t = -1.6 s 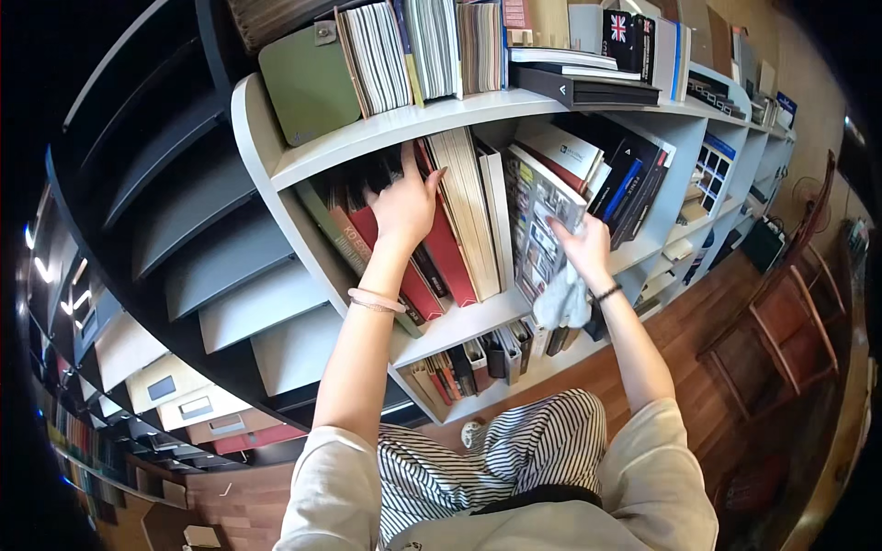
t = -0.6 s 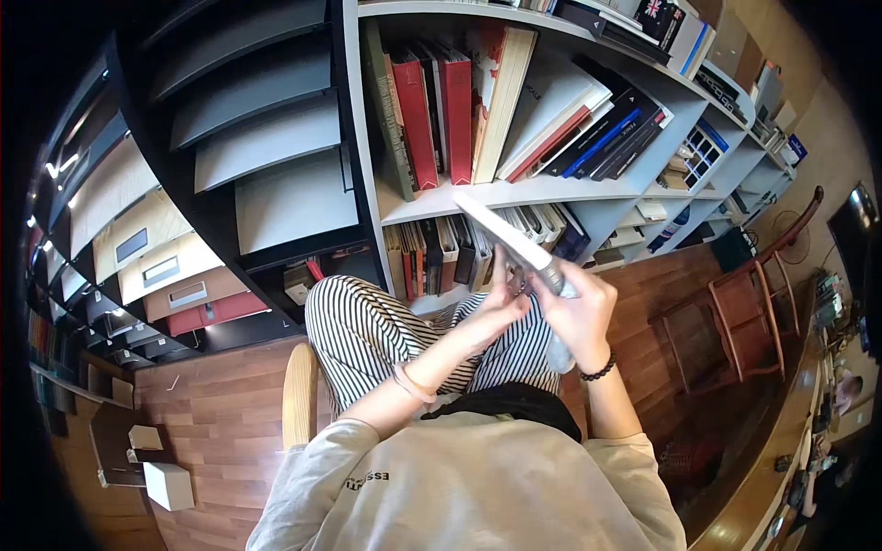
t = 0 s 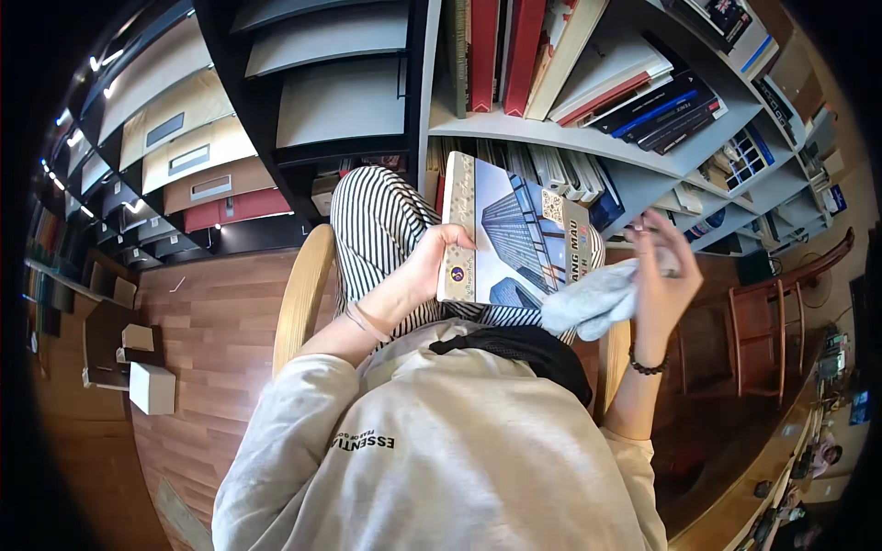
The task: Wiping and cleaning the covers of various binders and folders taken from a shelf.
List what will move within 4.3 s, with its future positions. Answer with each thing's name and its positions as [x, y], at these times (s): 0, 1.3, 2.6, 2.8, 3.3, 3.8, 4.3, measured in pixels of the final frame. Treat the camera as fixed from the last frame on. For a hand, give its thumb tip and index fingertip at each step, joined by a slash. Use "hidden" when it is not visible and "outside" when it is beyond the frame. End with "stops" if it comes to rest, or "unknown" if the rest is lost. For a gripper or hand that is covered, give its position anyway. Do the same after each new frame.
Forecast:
sample book with blue skyscraper cover: [515, 234] [691, 300] [694, 308] [696, 312] [692, 313] [711, 323] [716, 326]
pale grey cleaning cloth: [599, 299] [671, 389] [679, 400] [670, 406] [672, 403] [760, 396] [739, 351]
left hand: [464, 242]/[487, 241] [740, 265]/[790, 240] [612, 463]/[754, 359] [620, 458]/[755, 338] [713, 297]/[746, 212] [693, 267]/[706, 221] [692, 268]/[706, 222]
right hand: [638, 233]/[647, 213] [719, 342]/[736, 331] [725, 352]/[731, 343] [726, 356]/[731, 349] [721, 354]/[728, 345] [810, 450]/[815, 455] [809, 322]/[811, 343]

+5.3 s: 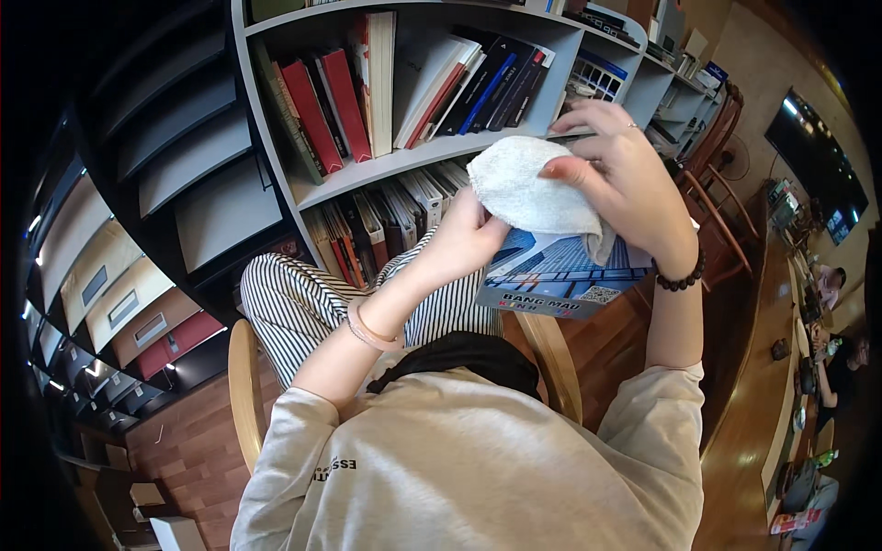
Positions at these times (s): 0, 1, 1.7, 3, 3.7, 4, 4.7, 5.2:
sample book with blue skyscraper cover: [562, 256] [576, 240] [571, 237] [536, 237] [542, 251] [543, 246] [554, 232] [567, 242]
pale grey cleaning cloth: [537, 190] [663, 153] [672, 235] [606, 225] [575, 234] [577, 233] [584, 238] [606, 239]
left hand: [512, 208]/[525, 176] [526, 189]/[528, 171] [535, 187]/[543, 170] [642, 145]/[623, 164] [657, 192]/[609, 196] [644, 195]/[604, 186] [635, 184]/[608, 183] [636, 200]/[609, 181]
right hand: [555, 165]/[573, 133] [671, 164]/[671, 168] [645, 230]/[680, 218] [533, 227]/[559, 194] [537, 238]/[549, 202] [548, 235]/[562, 202] [562, 235]/[558, 211] [591, 232]/[606, 205]

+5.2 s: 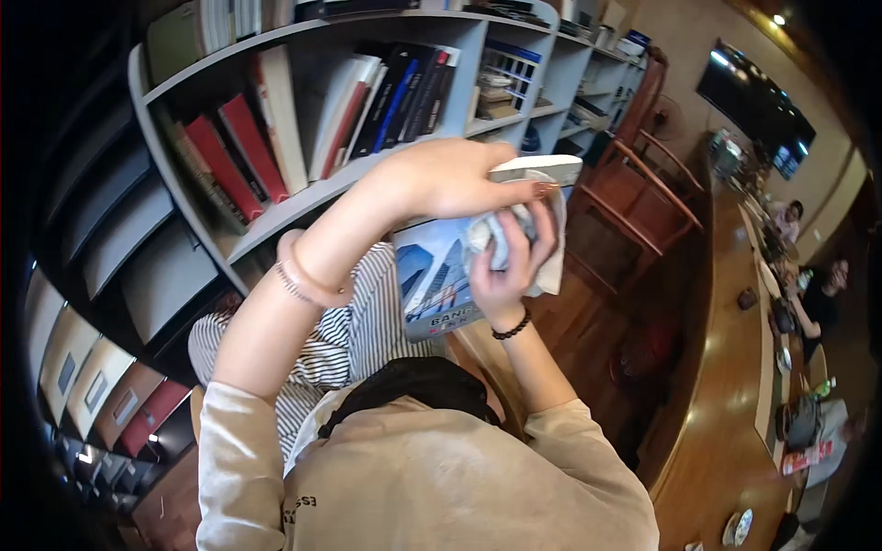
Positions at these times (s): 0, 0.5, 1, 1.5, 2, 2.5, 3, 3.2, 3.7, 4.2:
sample book with blue skyscraper cover: [469, 255] [493, 257] [470, 250] [473, 258] [484, 262] [474, 254] [476, 247] [476, 248] [483, 239] [472, 239]
pale grey cleaning cloth: [513, 241] [562, 178] [556, 180] [569, 186] [571, 194] [546, 172] [545, 174] [554, 183] [564, 182] [558, 187]
left hand: [534, 194]/[507, 177] [525, 217]/[482, 183] [451, 498]/[492, 450] [284, 547]/[232, 483] unknown
right hand: [496, 236]/[505, 205] [544, 146]/[545, 165] [563, 139]/[559, 170] [580, 152]/[565, 167] [586, 153]/[574, 176] [552, 130]/[546, 155] [561, 137]/[555, 160] [564, 145]/[558, 168] [583, 135]/[577, 156] [597, 140]/[573, 145]

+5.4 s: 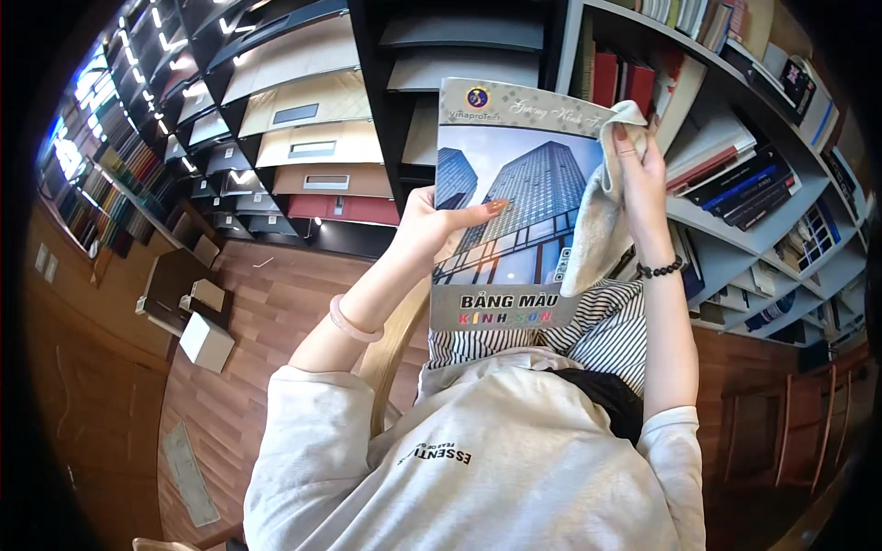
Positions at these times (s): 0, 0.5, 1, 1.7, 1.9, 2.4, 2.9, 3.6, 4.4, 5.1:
sample book with blue skyscraper cover: [518, 207] [468, 233] [591, 198] [580, 231] [593, 240] [588, 237] [590, 237] [575, 239] [595, 244] [585, 234]
pale grey cleaning cloth: [604, 193] [543, 194] [722, 227] [705, 304] [712, 306] [683, 329] [535, 180] [603, 256] [591, 235] [522, 224]
left hand: [495, 213]/[499, 202] [448, 248]/[450, 233] [537, 217]/[550, 205] [597, 111]/[644, 107] [664, 134]/[676, 140] [654, 140]/[655, 157] [650, 138]/[648, 153] [651, 150]/[661, 156] [614, 217]/[649, 166] [635, 186]/[635, 148]
right hand: [628, 127]/[612, 121] [537, 149]/[542, 134] [783, 178]/[784, 156] [762, 284]/[781, 268] [764, 281]/[792, 269] [722, 398]/[756, 452] [541, 215]/[543, 187] [615, 259]/[647, 238] [572, 240]/[602, 235] [526, 261]/[532, 213]

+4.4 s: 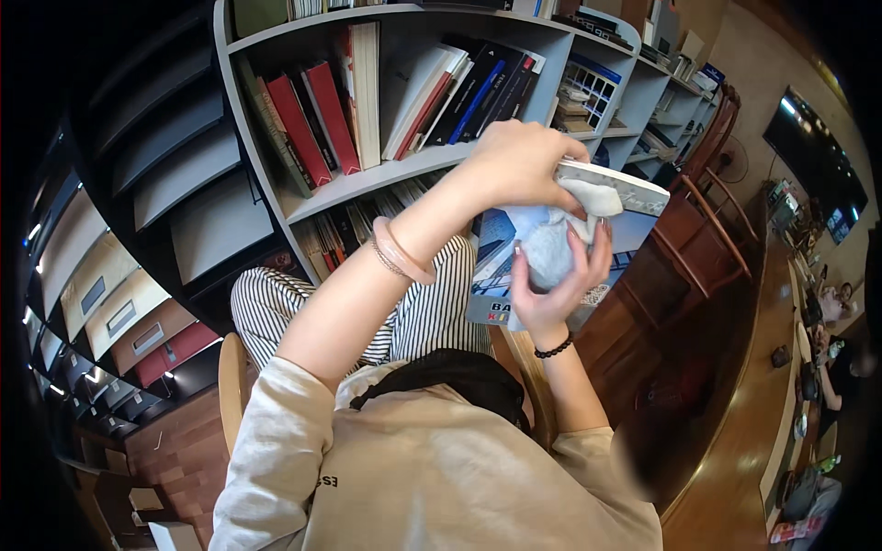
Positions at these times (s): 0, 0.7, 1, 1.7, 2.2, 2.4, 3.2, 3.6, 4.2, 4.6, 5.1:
sample book with blue skyscraper cover: [565, 241] [559, 239] [559, 242] [558, 237] [551, 244] [547, 239] [553, 239] [542, 238] [544, 233] [542, 242] [547, 237]
pale grey cleaning cloth: [558, 237] [474, 261] [570, 246] [476, 269] [583, 267] [571, 250] [588, 259] [544, 269] [500, 298] [577, 272] [493, 320]
left hand: [575, 217]/[572, 169] [595, 191]/[556, 160] [600, 198]/[566, 161] [595, 192]/[555, 154] [602, 207]/[559, 162] [602, 204]/[559, 160] [597, 203]/[553, 166] [587, 197]/[540, 168] [577, 186]/[533, 159] [585, 194]/[540, 165] [587, 190]/[542, 157]
right hand: [535, 249]/[577, 233] [486, 288]/[490, 246] [542, 265]/[591, 238] [485, 298]/[476, 257] [578, 258]/[628, 252] [542, 264]/[591, 236] [565, 266]/[609, 248] [544, 289]/[567, 257] [510, 316]/[506, 292] [553, 296]/[583, 279] [494, 335]/[490, 324]

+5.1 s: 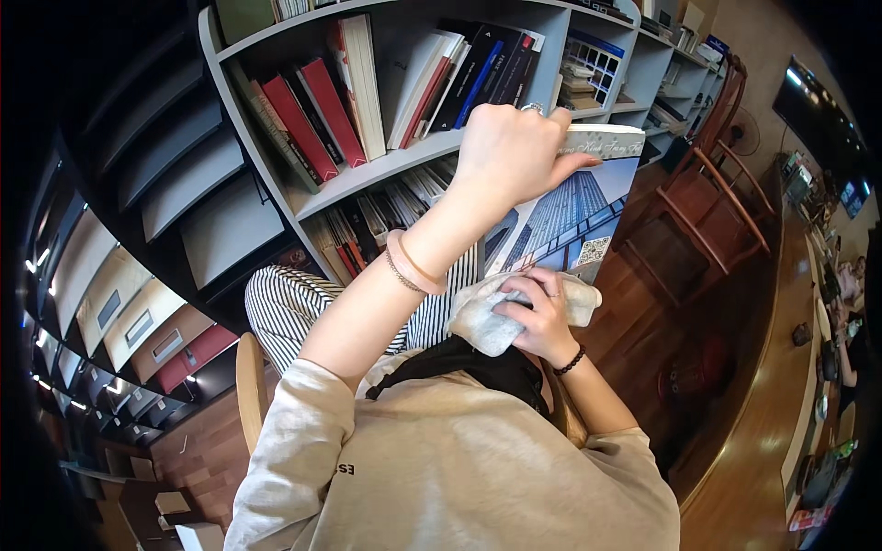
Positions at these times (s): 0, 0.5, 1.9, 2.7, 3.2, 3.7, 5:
sample book with blue skyscraper cover: [557, 216] [558, 224] [574, 240] [578, 240] [566, 237] [567, 239] [578, 227]
pale grey cleaning cloth: [507, 306] [598, 277] [649, 162] [652, 167] [663, 169] [709, 167] [553, 280]
left hand: [595, 165]/[545, 132] [590, 163]/[547, 138] [608, 196]/[576, 172] [598, 200]/[561, 159] [522, 212]/[516, 178] [528, 211]/[522, 179] [529, 189]/[525, 156]
right hand: [509, 321]/[504, 310] [604, 280]/[602, 277] [661, 158]/[666, 138] [663, 161]/[671, 142] [675, 163]/[677, 139] [725, 174]/[749, 163] [537, 284]/[520, 267]

